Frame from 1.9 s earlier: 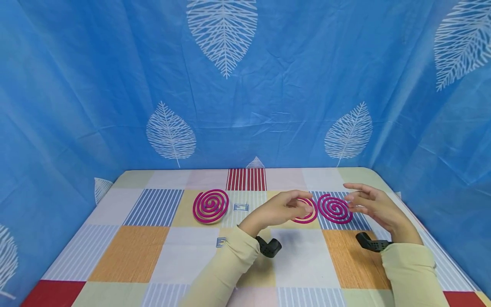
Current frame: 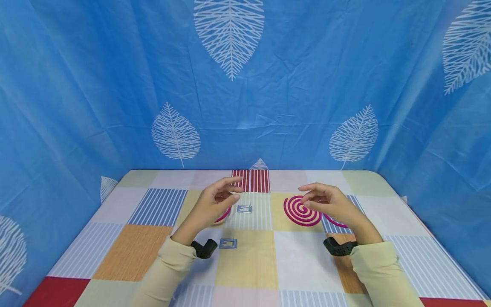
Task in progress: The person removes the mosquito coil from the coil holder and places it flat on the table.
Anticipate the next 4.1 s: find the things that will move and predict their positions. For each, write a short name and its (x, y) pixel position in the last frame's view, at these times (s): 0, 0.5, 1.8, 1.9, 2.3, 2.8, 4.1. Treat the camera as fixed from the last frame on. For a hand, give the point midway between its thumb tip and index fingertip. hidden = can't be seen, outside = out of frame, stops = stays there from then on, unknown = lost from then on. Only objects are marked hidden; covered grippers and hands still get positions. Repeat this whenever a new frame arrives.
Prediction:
magenta spiral mosquito coil: (221, 213) (221, 213) (221, 213) (221, 213) (221, 213) (221, 213) (210, 206)
left hand: (241, 188) (223, 186) (199, 190) (198, 191) (197, 196) (194, 203) (198, 209)
right hand: (305, 198) (288, 200) (253, 206) (250, 206) (244, 207) (238, 207) (229, 204)

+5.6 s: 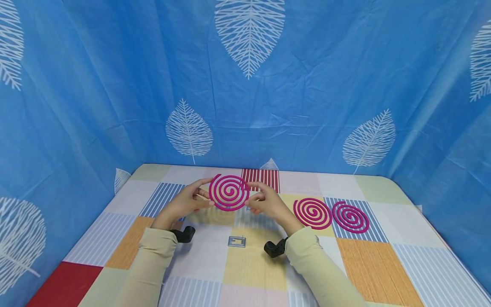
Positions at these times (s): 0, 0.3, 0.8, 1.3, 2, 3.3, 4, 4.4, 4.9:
magenta spiral mosquito coil: (229, 193) (233, 191) (238, 192) (246, 193) (260, 199) (289, 218) (302, 231) (308, 235) (314, 242)
left hand: (214, 191) (217, 190) (223, 191) (230, 192) (244, 198) (273, 216) (287, 229) (292, 234) (297, 240)
right hand: (248, 193) (252, 192) (257, 192) (265, 193) (278, 199) (309, 214) (320, 225) (328, 229) (331, 233)

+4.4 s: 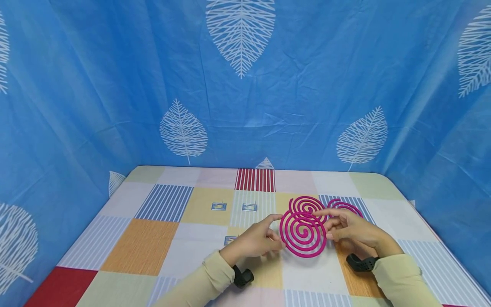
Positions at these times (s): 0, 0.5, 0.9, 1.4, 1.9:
magenta spiral mosquito coil: (303, 233) (308, 239) (311, 242) (314, 246) (316, 250)
left hand: (287, 232) (292, 238) (293, 241) (296, 246) (297, 253)
right hand: (322, 226) (326, 230) (327, 232) (330, 234) (335, 238)

